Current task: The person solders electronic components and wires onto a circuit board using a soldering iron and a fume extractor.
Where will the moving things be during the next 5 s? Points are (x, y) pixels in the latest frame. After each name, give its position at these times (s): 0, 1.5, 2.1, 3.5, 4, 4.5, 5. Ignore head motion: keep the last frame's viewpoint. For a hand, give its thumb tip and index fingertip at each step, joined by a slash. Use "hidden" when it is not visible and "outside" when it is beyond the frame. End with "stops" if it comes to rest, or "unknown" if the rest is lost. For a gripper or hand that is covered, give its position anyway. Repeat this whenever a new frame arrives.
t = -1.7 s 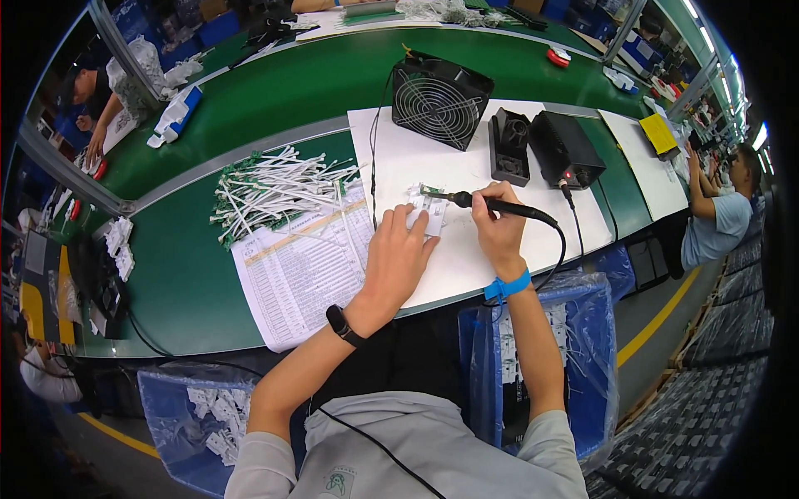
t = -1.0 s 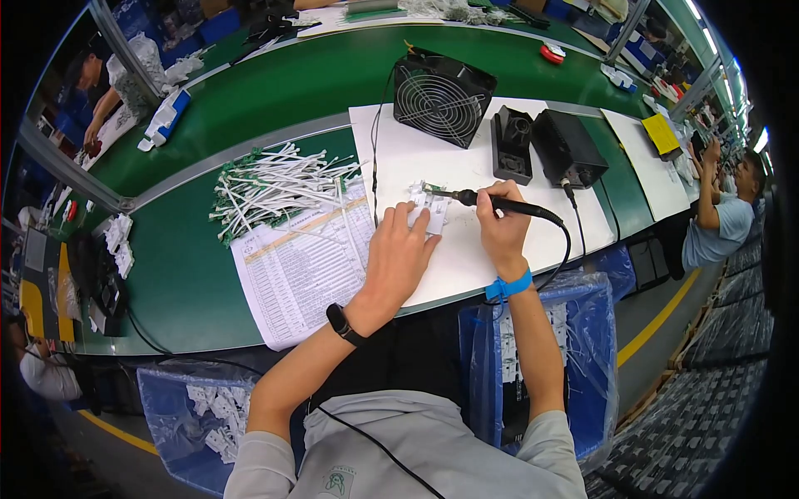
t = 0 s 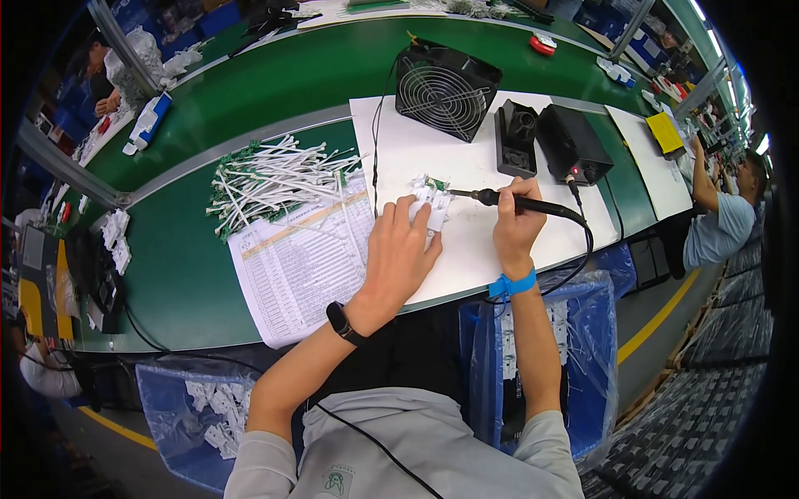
black soldering iron: (512, 201) (541, 194) (566, 127) (538, 127) stops
white plastic housing with wired circuit board: (431, 203) (430, 199) (428, 196) (175, 104) (127, 148) stops
white plastic housing: (121, 256) (121, 256) (121, 256) (121, 256) (122, 257) (134, 239) (167, 233)
small green circuit board with white cable: hidden hidden hidden hidden hidden (277, 141) (288, 112)
left hand: (431, 234)/(425, 208) (437, 235)/(426, 207) (437, 234)/(425, 211) (233, 105)/(202, 94) (132, 220)/(123, 223) (138, 244)/(116, 240) (162, 235)/(158, 229)
right hand: (498, 187)/(504, 197) (535, 176)/(537, 186) (567, 110)/(566, 122) (489, 162)/(497, 180) (276, 157)/(270, 137) (280, 141)/(282, 140) (293, 110)/(295, 109)

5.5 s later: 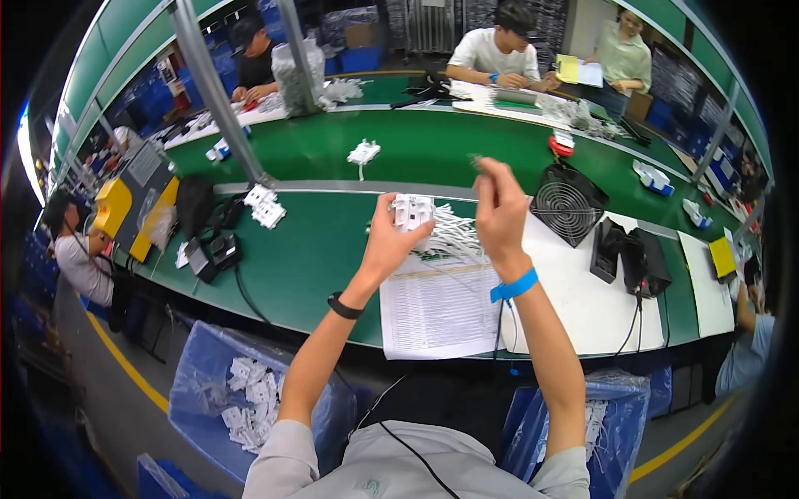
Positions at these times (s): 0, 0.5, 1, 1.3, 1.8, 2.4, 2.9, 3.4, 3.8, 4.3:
black soldering iron: (625, 247) (625, 247) (625, 247) (625, 247) (625, 247) (625, 247) (624, 243) (622, 246) (622, 247) (643, 271)
white plastic housing: (412, 213) (449, 223) (464, 233) (480, 250) (495, 252) (537, 236) (541, 287) (544, 282) stops
small green circuit board with white cable: (478, 163) (468, 219) (471, 220) (491, 239) (508, 246) (546, 228) (551, 281) (551, 276) stops
left hand: (430, 222)/(405, 197) (469, 233)/(440, 196) (481, 240)/(460, 203) (490, 268)/(482, 224) (507, 257)/(508, 241) (538, 226)/(537, 222) (549, 281)/(546, 258) (547, 279)/(547, 263) (542, 280)/(546, 262) (542, 269)/(546, 249)
right hand: (482, 176)/(477, 161) (478, 223)/(477, 210) (483, 222)/(485, 218) (498, 247)/(502, 242) (515, 256)/(519, 250) (535, 269)/(536, 253) (615, 234)/(621, 230) (614, 236)/(619, 236) (614, 233)/(618, 241) (643, 259)/(643, 263)

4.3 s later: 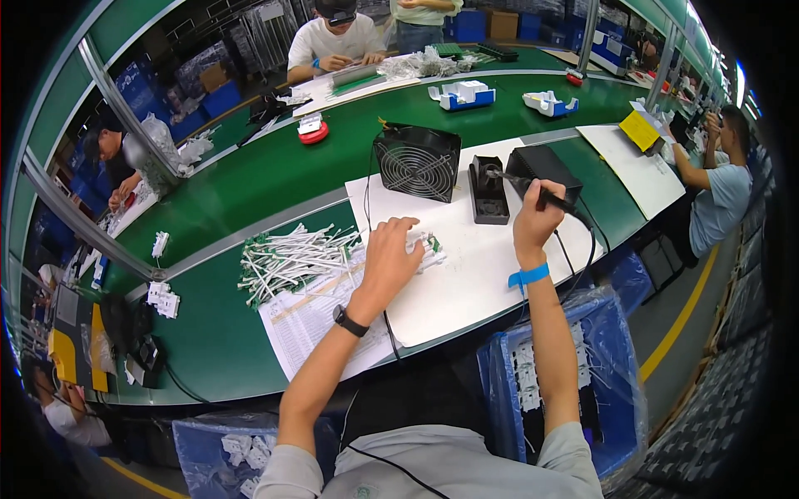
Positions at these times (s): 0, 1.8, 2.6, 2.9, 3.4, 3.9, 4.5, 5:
black soldering iron: (539, 191) (484, 234) (497, 226) (498, 222) (504, 218) (508, 216) stops
left hand: (417, 243)/(414, 220) (417, 271)/(425, 253) (419, 270)/(427, 240) (425, 268)/(423, 239) stops
right hand: (531, 179)/(533, 183) (466, 233)/(471, 231) (482, 219)/(485, 223) (482, 216)/(485, 220) (487, 210)/(491, 214) (494, 207)/(496, 212) (499, 205)/(501, 210) (501, 205)/(503, 211)

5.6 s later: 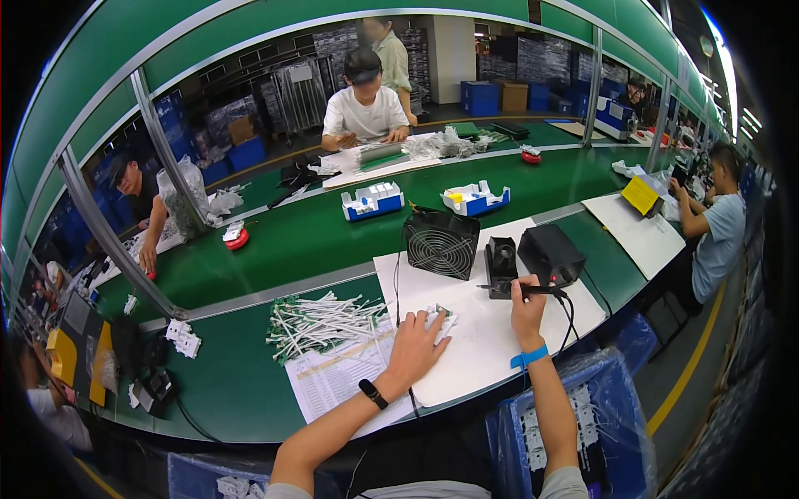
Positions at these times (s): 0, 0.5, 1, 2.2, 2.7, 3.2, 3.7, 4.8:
black soldering iron: (523, 289) (524, 288) (526, 287) (516, 289) (516, 280) (506, 300) (502, 302) (492, 308)
left hand: (446, 338)/(441, 313) (447, 337)/(441, 310) (445, 336)/(441, 311) (441, 338)/(436, 309) (443, 344)/(437, 316) (432, 345)/(437, 317) (420, 344)/(435, 317) unknown
right hand: (513, 281)/(514, 285) (514, 279)/(515, 284) (517, 278)/(518, 284) (501, 289)/(504, 284) (503, 274)/(504, 275) (496, 292)/(497, 298) (493, 294)/(492, 300) (479, 303)/(481, 308)

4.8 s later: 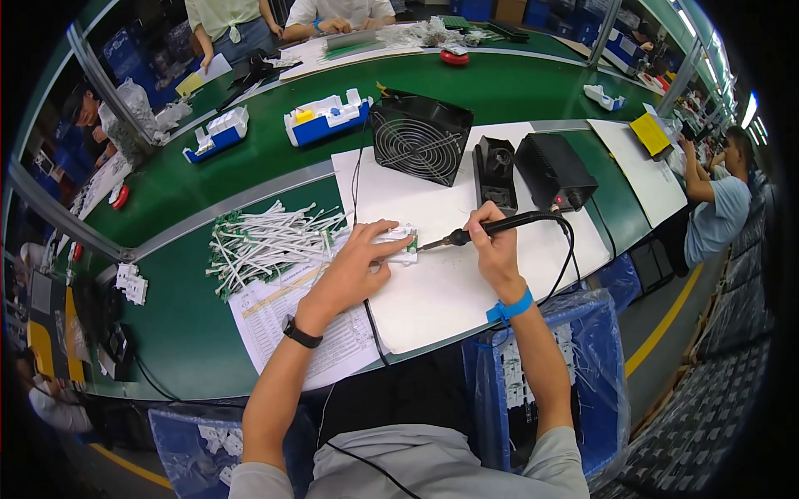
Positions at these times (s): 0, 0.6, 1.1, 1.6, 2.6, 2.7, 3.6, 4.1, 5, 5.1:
black soldering iron: (483, 230) (484, 230) (484, 229) (503, 219) (513, 213) (513, 213) (517, 207) stops
white plastic housing: hidden (399, 244) (399, 244) (411, 242) (413, 240) stops
small green circuit board with white cable: hidden (412, 242) (412, 242) (416, 228) (416, 223) stops
right hand: (466, 221)/(468, 227) (468, 221)/(469, 226) (468, 220)/(470, 226) (493, 206)/(493, 211) (504, 198)/(503, 201) (504, 198)/(503, 202) (505, 197)/(506, 195) stops

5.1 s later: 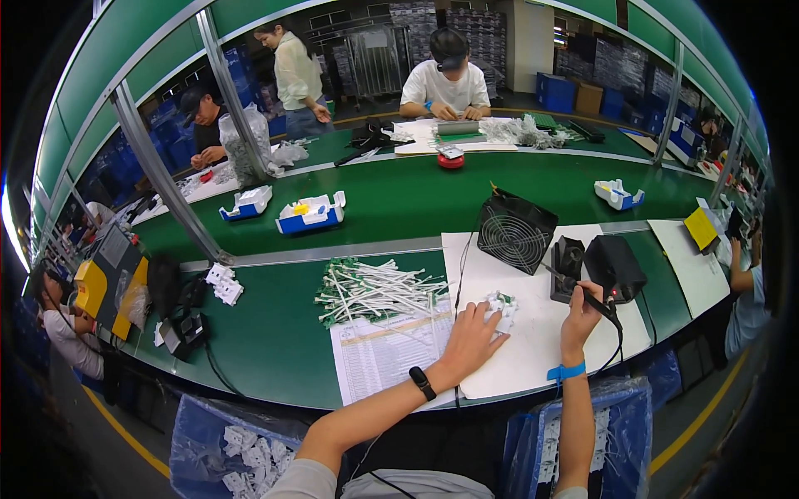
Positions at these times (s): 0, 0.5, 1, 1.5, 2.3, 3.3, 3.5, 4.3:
black soldering iron: (583, 293) (582, 294) (581, 292) (587, 293) (574, 287) (547, 307) stops
right hand: (576, 287)/(577, 285) (577, 286)/(578, 284) (575, 285)/(577, 283) (585, 285)/(583, 282) (566, 286)/(572, 280) (535, 301)/(539, 301) stops

